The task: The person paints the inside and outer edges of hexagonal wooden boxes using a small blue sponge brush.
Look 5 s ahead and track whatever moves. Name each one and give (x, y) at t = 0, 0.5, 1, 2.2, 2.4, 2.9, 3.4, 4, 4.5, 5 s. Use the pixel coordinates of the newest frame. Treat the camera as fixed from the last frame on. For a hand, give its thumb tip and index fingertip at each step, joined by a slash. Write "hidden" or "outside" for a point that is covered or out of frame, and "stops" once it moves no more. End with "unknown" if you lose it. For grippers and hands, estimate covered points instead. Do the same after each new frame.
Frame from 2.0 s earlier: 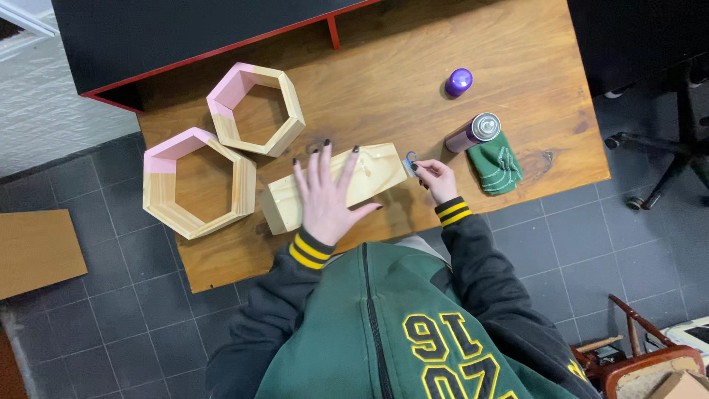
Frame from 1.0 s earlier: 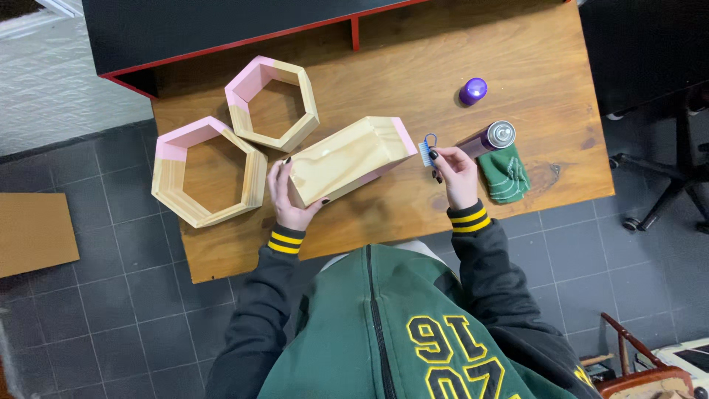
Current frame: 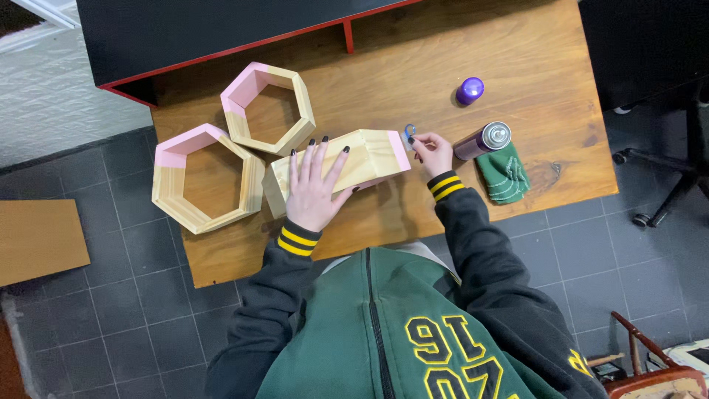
small blue brush: (409, 140) (406, 143) (412, 157) (401, 143) (397, 157) (423, 165) (434, 153) (423, 154) (412, 154) (397, 140)
left hand: (356, 187)/(347, 152) (355, 186)/(347, 152) (354, 188)/(346, 154) (355, 186)/(346, 152) (356, 188)/(345, 153) (382, 182)/(363, 134) (353, 193)/(323, 153) (320, 203)/(285, 161) (322, 197)/(290, 162) (355, 186)/(328, 144)
right hand: (411, 140)/(414, 137) (408, 148)/(411, 144) (414, 160)/(416, 157) (407, 146)/(409, 142) (400, 164)/(401, 158) (425, 169)/(429, 165) (438, 155)/(440, 151) (427, 156)/(429, 154) (414, 157)/(416, 153) (400, 142)/(402, 138)

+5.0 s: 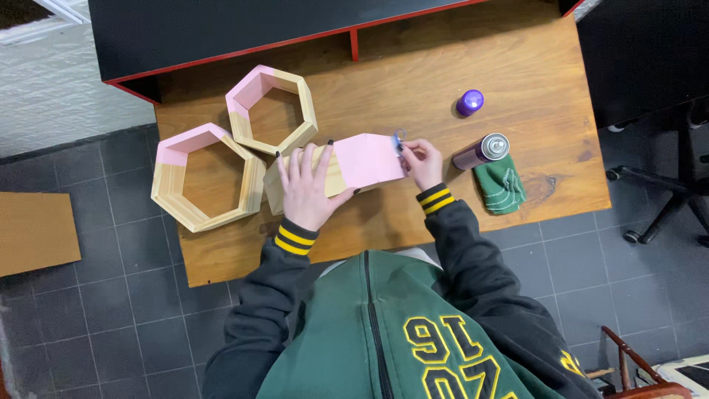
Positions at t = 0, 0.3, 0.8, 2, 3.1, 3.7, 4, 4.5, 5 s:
large pink-tipped hexagonal wooden box: (338, 171) (337, 171) (337, 170) (333, 170) (372, 183) stops
small blue brush: (398, 145) (395, 127) (406, 146) (415, 168) (439, 164) (429, 172) (423, 173) (382, 146) (326, 140)
left hand: (355, 189)/(330, 146) (354, 187)/(329, 146) (353, 188)/(328, 146) (337, 187)/(326, 145) (337, 165)/(320, 160) (335, 168)/(323, 165) (332, 168)/(321, 166) (326, 177)/(312, 163) (318, 195)/(308, 178)
right hand: (400, 148)/(402, 144) (401, 133)/(403, 127) (411, 149)/(413, 146) (419, 170)/(419, 168) (439, 171)/(437, 166) (431, 178)/(430, 175) (427, 179)/(425, 176) (390, 150)/(387, 143) (331, 144)/(330, 135)

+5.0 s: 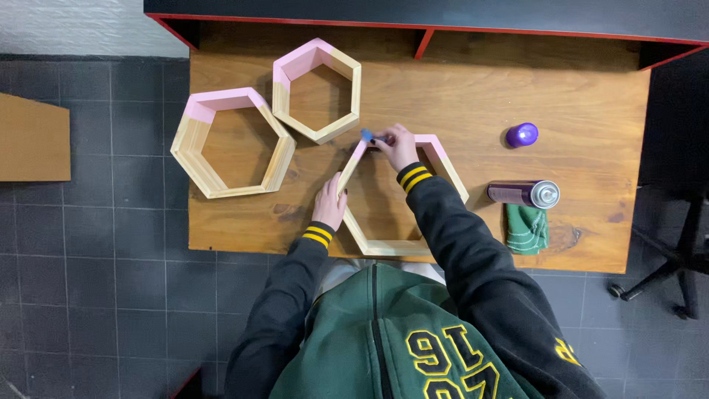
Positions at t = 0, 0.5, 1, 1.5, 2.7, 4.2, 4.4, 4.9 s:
small blue brush: (369, 137) (363, 139) (438, 136) (459, 170) (447, 219) (407, 228) (375, 246) (392, 252)
right hand: (373, 142)/(375, 133) (368, 146)/(370, 140) (440, 141)/(446, 139) (461, 178)/(469, 177) (452, 223)/(457, 220) (411, 236)/(415, 233) (379, 253)/(381, 250) (396, 259)/(397, 256)

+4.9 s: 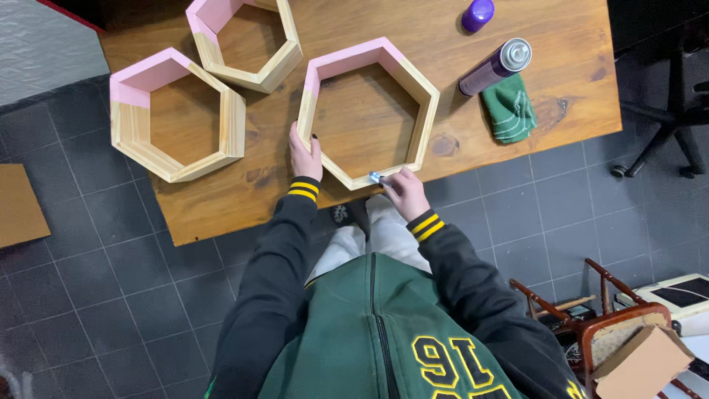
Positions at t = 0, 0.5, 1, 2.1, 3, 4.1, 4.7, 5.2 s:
small blue brush: (377, 178) (364, 189) (302, 148) (424, 71) (456, 123) stops
left hand: (312, 136)/(294, 121) (288, 142)/(291, 130) (282, 148)/(296, 134) (288, 147)/(293, 139) (296, 131)/(297, 136) (292, 102)/(278, 90) (310, 146)/(292, 116) (313, 152)/(293, 121)
right hand: (383, 186)/(383, 181) (374, 188)/(374, 185) (317, 149)/(316, 144) (429, 84)/(438, 85) (435, 91)/(434, 92) (459, 83)/(455, 69) (424, 130)/(437, 93) (416, 132)/(429, 96)

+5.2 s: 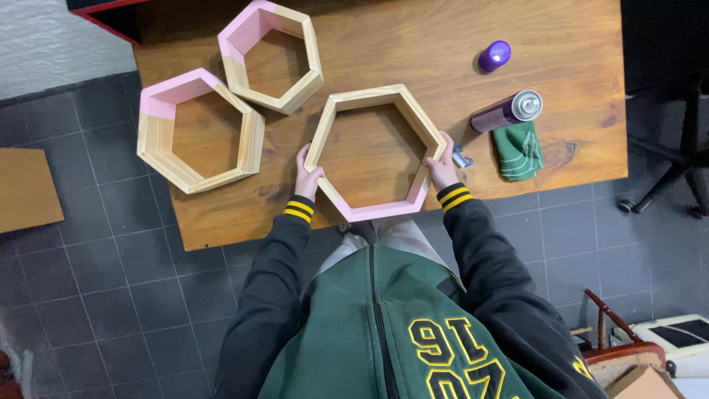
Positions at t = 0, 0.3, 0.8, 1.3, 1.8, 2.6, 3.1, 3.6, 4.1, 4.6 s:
small blue brush: (461, 156) (461, 156) (459, 159) (399, 133) (302, 161) (307, 129) (339, 94) (414, 84) (440, 138) (442, 158)
left hand: (324, 174)/(308, 143) (321, 172)/(306, 142) (328, 184)/(293, 160) (330, 184)/(301, 161) stops
right hand: (425, 163)/(440, 130) (424, 159)/(439, 125) (462, 164)/(470, 153) (407, 143)/(407, 131) (311, 161)/(311, 158) (321, 130)/(317, 129) (348, 100)/(349, 93) (421, 92)/(426, 84) (447, 145)/(452, 141) (448, 164)/(454, 162)

